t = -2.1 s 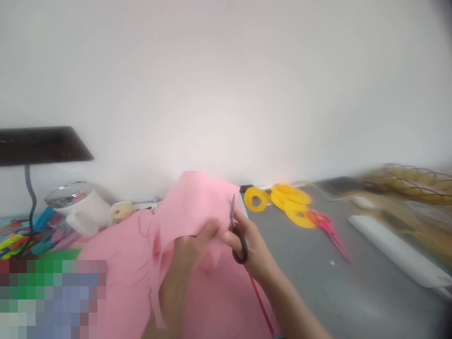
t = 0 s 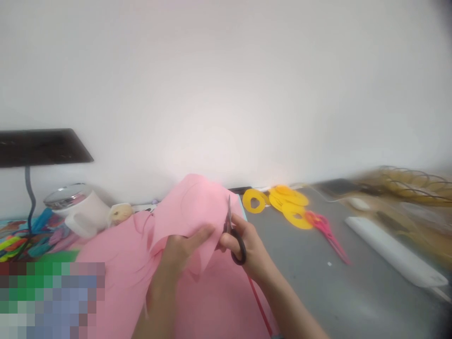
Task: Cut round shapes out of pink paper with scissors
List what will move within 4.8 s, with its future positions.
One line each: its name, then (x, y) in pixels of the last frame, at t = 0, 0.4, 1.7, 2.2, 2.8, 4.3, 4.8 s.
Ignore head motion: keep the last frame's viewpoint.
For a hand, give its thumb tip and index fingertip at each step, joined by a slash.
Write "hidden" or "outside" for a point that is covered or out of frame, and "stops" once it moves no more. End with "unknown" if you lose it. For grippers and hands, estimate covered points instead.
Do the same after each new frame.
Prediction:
black-handled scissors: (232, 231) (232, 231) (230, 231) (229, 232) (228, 232) (228, 232) (240, 235)
right hand: (214, 235)/(220, 233) (213, 239)/(221, 231) (215, 241)/(219, 234) (213, 243)/(225, 234) (212, 243)/(220, 233) (211, 248)/(222, 238) (223, 233)/(231, 238)

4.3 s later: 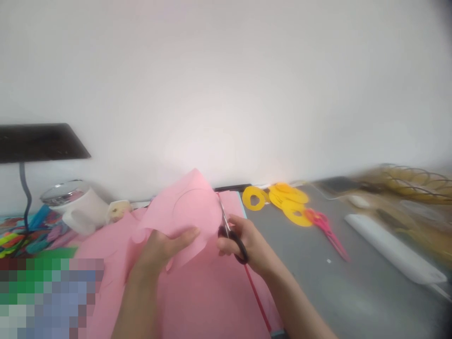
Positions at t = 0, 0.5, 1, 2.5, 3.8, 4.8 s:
black-handled scissors: (227, 230) (239, 232) (227, 228) (230, 226) (227, 227) (225, 229)
right hand: (210, 246)/(220, 235) (222, 230)/(230, 235) (208, 231)/(215, 228) (209, 233)/(218, 225) (207, 234)/(218, 225) (206, 243)/(217, 224)

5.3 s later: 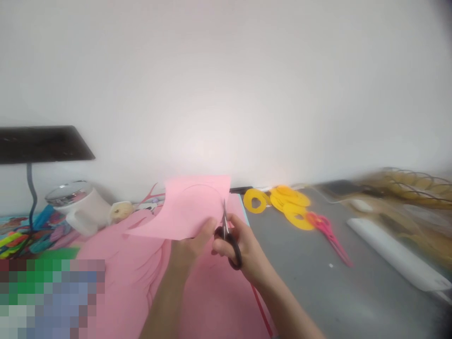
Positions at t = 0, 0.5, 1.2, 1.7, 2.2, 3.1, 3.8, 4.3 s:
left hand: (213, 219)/(214, 230) (213, 217)/(210, 219) (213, 219)/(210, 233) (210, 216)/(206, 222) (212, 219)/(205, 211) (212, 214)/(212, 230) (214, 219)/(212, 219) (216, 215)/(215, 222)

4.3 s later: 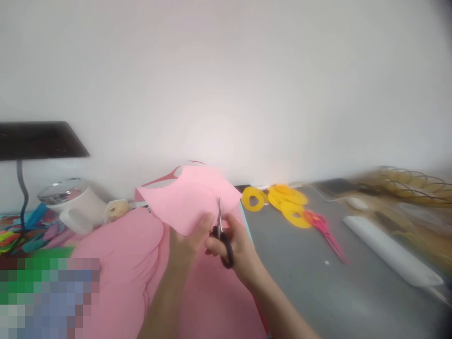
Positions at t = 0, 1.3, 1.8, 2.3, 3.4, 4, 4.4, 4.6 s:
pink paper sheet: (194, 199) (194, 198) (195, 199) (198, 201) (196, 198) (197, 198) (199, 193) (203, 195)
left hand: (212, 213)/(212, 221) (208, 216)/(204, 221) (210, 214)/(206, 217) (211, 216)/(208, 210) (208, 218)/(202, 211) (208, 208)/(206, 203) (198, 204)/(194, 201) (203, 206)/(199, 203)
right hand: (199, 243)/(212, 225) (201, 244)/(210, 225) (199, 245)/(214, 238) (199, 247)/(226, 247) (202, 247)/(211, 236) (201, 243)/(216, 232) (197, 250)/(207, 231) (198, 247)/(213, 234)

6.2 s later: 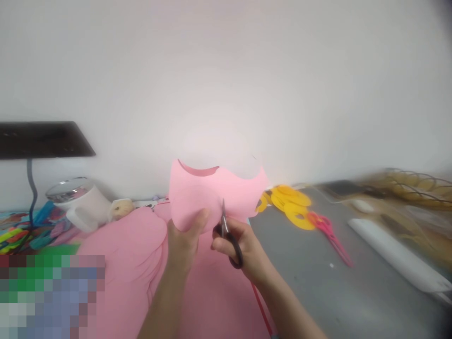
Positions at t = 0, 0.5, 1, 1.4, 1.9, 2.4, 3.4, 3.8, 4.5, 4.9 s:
left hand: (208, 207)/(204, 206) (208, 208)/(205, 214) (207, 208)/(203, 211) (211, 211)/(203, 208) (209, 213)/(203, 213) (208, 212)/(202, 216) (213, 218)/(199, 231) (212, 218)/(201, 228) (211, 216)/(197, 236) (213, 220)/(198, 238)
right hand: (208, 244)/(222, 244) (209, 243)/(216, 243) (213, 245)/(211, 238) (208, 246)/(219, 238) (206, 242)/(218, 239) (210, 242)/(214, 235) (208, 242)/(222, 236) (208, 241)/(220, 240) (210, 241)/(218, 235) (211, 238)/(225, 237)

